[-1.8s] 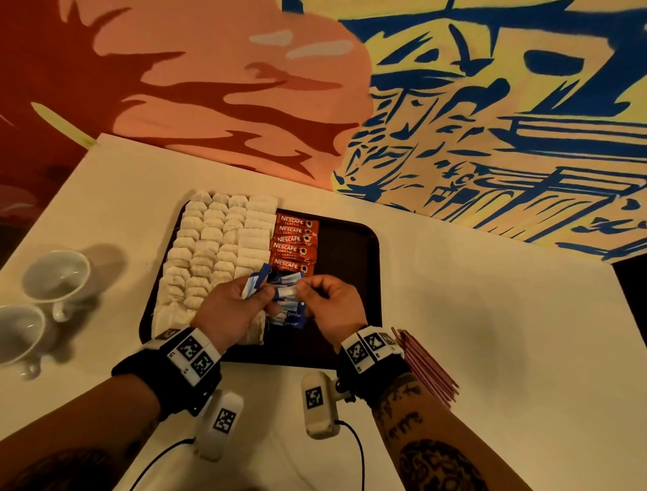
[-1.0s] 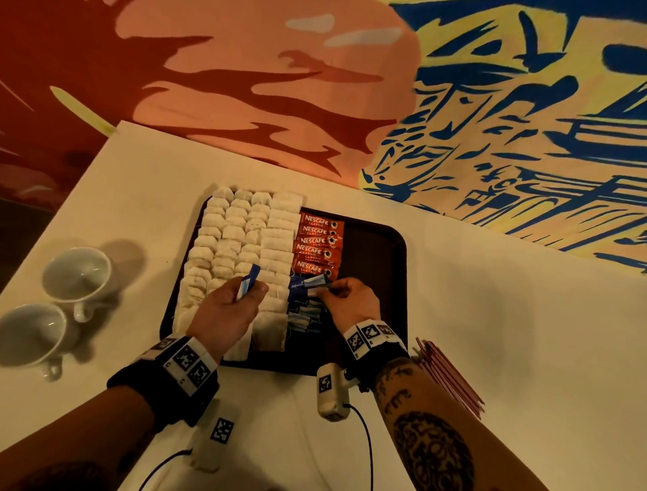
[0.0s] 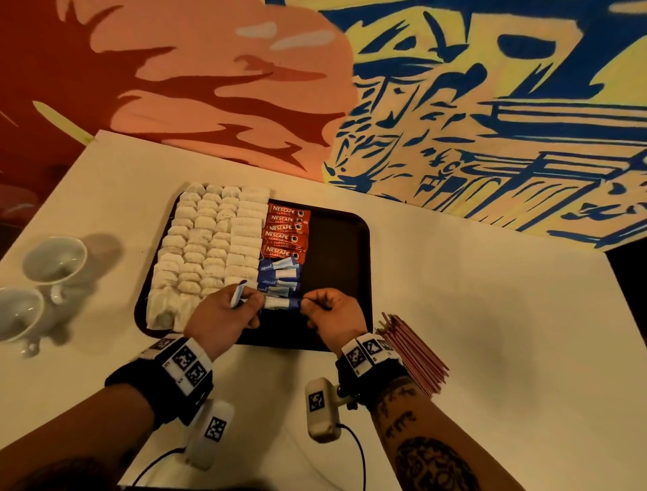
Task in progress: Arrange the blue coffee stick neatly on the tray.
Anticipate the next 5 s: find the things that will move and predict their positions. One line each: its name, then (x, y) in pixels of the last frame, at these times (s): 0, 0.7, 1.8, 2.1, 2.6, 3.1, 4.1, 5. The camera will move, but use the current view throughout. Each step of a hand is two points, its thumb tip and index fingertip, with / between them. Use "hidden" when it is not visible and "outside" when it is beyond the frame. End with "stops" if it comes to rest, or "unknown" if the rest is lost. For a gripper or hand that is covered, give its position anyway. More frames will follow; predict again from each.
blue coffee stick: (280, 303) (275, 313) stops
blue coffee stick: (238, 295) (227, 295) (223, 275) (221, 275) (254, 288) (288, 295) (276, 329) (276, 330)
left hand: (261, 292)/(262, 302) (239, 290)/(240, 299) (234, 273)/(237, 270) (231, 273)/(235, 269) (259, 291)/(260, 267) (271, 291)/(279, 288) (161, 275)/(154, 271) (160, 263)/(149, 264)
right hand: (301, 301)/(302, 299) (289, 304)/(303, 302) (302, 258)/(293, 235) (299, 255)/(294, 229) (257, 262)/(259, 283) (301, 288)/(303, 284) (288, 315)/(303, 317) (292, 239)/(286, 235)

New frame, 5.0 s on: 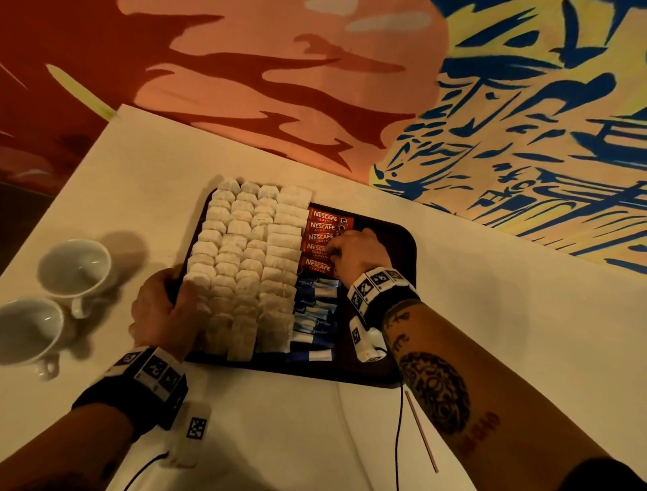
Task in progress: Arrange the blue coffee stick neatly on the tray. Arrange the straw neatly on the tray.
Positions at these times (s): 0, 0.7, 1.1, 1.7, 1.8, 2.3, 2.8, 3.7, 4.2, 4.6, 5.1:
bunch of red straws: (465, 387) (465, 387) (465, 391) (444, 382) (446, 381) (478, 345) (354, 355) (363, 329) (377, 287) (368, 285) (368, 291)
left hand: (191, 276)/(177, 273) (193, 289)/(182, 281) (334, 368)/(349, 370) (335, 375)/(348, 374) (331, 371)/(345, 371) (340, 357)/(355, 362) (339, 351)/(369, 361) (325, 332)/(346, 383) (178, 294)/(160, 276) (176, 299)/(158, 276) (183, 293)/(158, 276)
right hand: (335, 254)/(326, 246) (352, 323)/(348, 314) (429, 382)/(433, 352) (448, 381)/(444, 363) (448, 376)/(446, 366) (478, 343)/(474, 332) (331, 369)/(334, 352) (330, 324)/(335, 332) (367, 284)/(382, 283) (362, 283)/(383, 280) (361, 299)/(383, 290)

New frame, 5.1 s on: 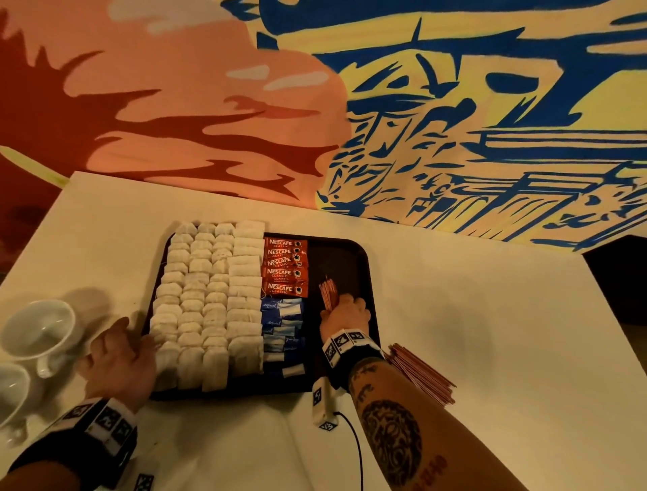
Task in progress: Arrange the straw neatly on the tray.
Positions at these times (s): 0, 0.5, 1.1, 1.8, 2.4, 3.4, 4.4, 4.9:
bunch of red straws: (422, 374) (422, 374) (422, 374) (458, 432) (484, 436) (495, 417) (376, 300) (361, 297)
left hand: (152, 337)/(125, 325) (156, 331)/(124, 323) (156, 329)/(117, 322) (317, 396)/(327, 402) (344, 388)/(353, 387) (374, 351)/(391, 359) (155, 320)/(134, 316) (159, 326)/(155, 313)
right hand: (325, 311)/(344, 300) (328, 286)/(353, 276) (322, 283)/(328, 272) (379, 409)/(418, 356) (411, 384)/(407, 368) (366, 353)/(373, 347) (356, 289)/(362, 285) (353, 296)/(358, 285)

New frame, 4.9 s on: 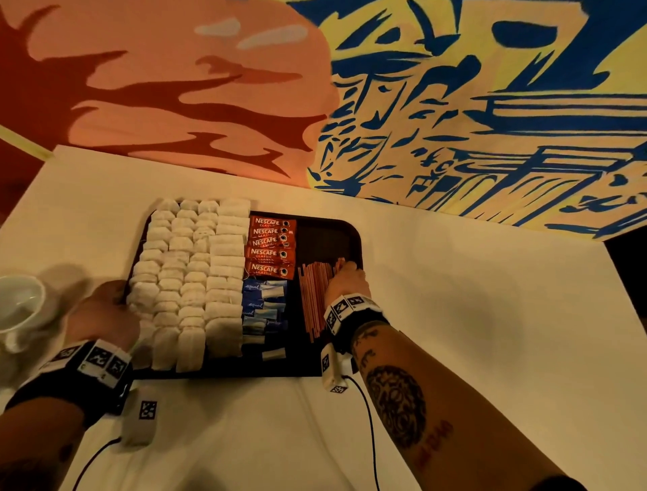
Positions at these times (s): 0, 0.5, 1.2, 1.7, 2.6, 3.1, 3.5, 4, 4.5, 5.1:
bunch of red straws: (316, 297) (316, 297) (320, 288) (316, 280) (325, 294) stops
bunch of red straws: (341, 280) (336, 281) (337, 282) (326, 277) (342, 294) stops
small bunch of red straws: hidden hidden hidden hidden (386, 362) (379, 365) (392, 335) (362, 347) (329, 335) (339, 352)
left hand: (134, 304)/(132, 292) (139, 305)/(132, 289) (139, 302)/(132, 287) (132, 304)/(131, 287) (327, 347)/(354, 348) (349, 389)/(375, 385) (387, 360)/(396, 363) (381, 339)/(388, 336) (333, 315)/(345, 318) (349, 328)/(361, 333)
right hand: (341, 280)/(348, 269) (319, 283)/(350, 274) (309, 301)/(350, 276) (302, 278)/(349, 253) (383, 395)/(412, 344) (400, 385)/(400, 370) (397, 363)/(404, 363) (365, 368)/(366, 333) (394, 384)/(401, 370) (401, 385)/(401, 375)

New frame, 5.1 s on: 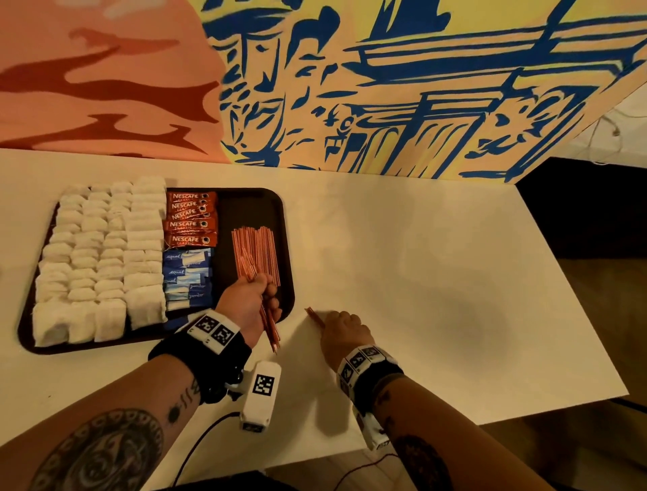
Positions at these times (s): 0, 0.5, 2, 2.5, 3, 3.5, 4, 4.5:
small bunch of red straws: (261, 302) (283, 306) (274, 305) (236, 269) (256, 247) (261, 272) (226, 256) (280, 235)
few leftover red straws: (317, 319) (293, 306) (287, 305) hidden hidden hidden hidden hidden
left hand: (263, 276)/(274, 277) (288, 284)/(293, 286) (272, 274)/(279, 275) (239, 243)/(251, 247) (267, 252)/(275, 241) (273, 279)/(279, 278) (235, 249)/(245, 244) (124, 220)/(132, 207)
right hand: (328, 326)/(331, 319) (288, 303)/(289, 304) (283, 299)/(286, 297) (278, 261)/(271, 272) (302, 240)/(249, 261) (262, 231)/(256, 220) (223, 278)/(223, 259) (277, 252)/(279, 249)

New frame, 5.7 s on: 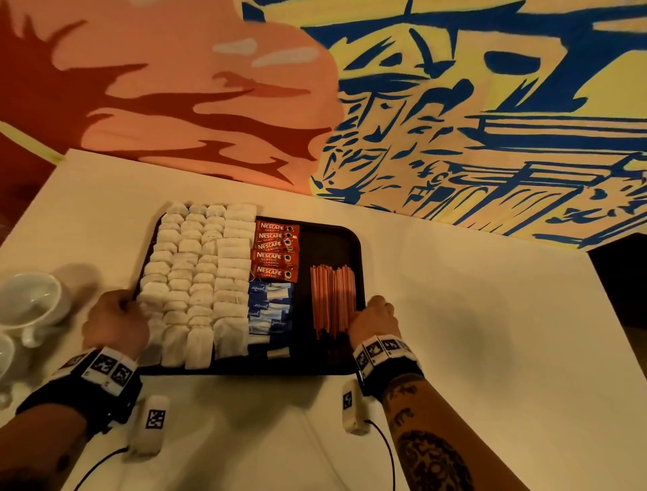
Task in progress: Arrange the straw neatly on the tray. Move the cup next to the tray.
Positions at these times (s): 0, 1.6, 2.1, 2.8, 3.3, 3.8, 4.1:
black serving tray: (249, 294) (240, 249) (239, 249) (251, 245) stops
white cup: (31, 302) (31, 302) (31, 302) (31, 302) (26, 304) (21, 296) (31, 266)
white cup: (5, 357) (5, 357) (5, 357) (5, 357) outside outside outside
left hand: (131, 305)/(133, 299) (128, 284)/(127, 267) (121, 275)/(117, 263) outside (1, 390)/outside (13, 373)/(19, 334) (13, 351)/outside
right hand: (365, 316)/(368, 307) (344, 300)/(348, 287) (343, 299)/(347, 287) (157, 267)/(159, 253) (42, 336)/(4, 280) outside/(4, 271) (7, 295)/(13, 245)

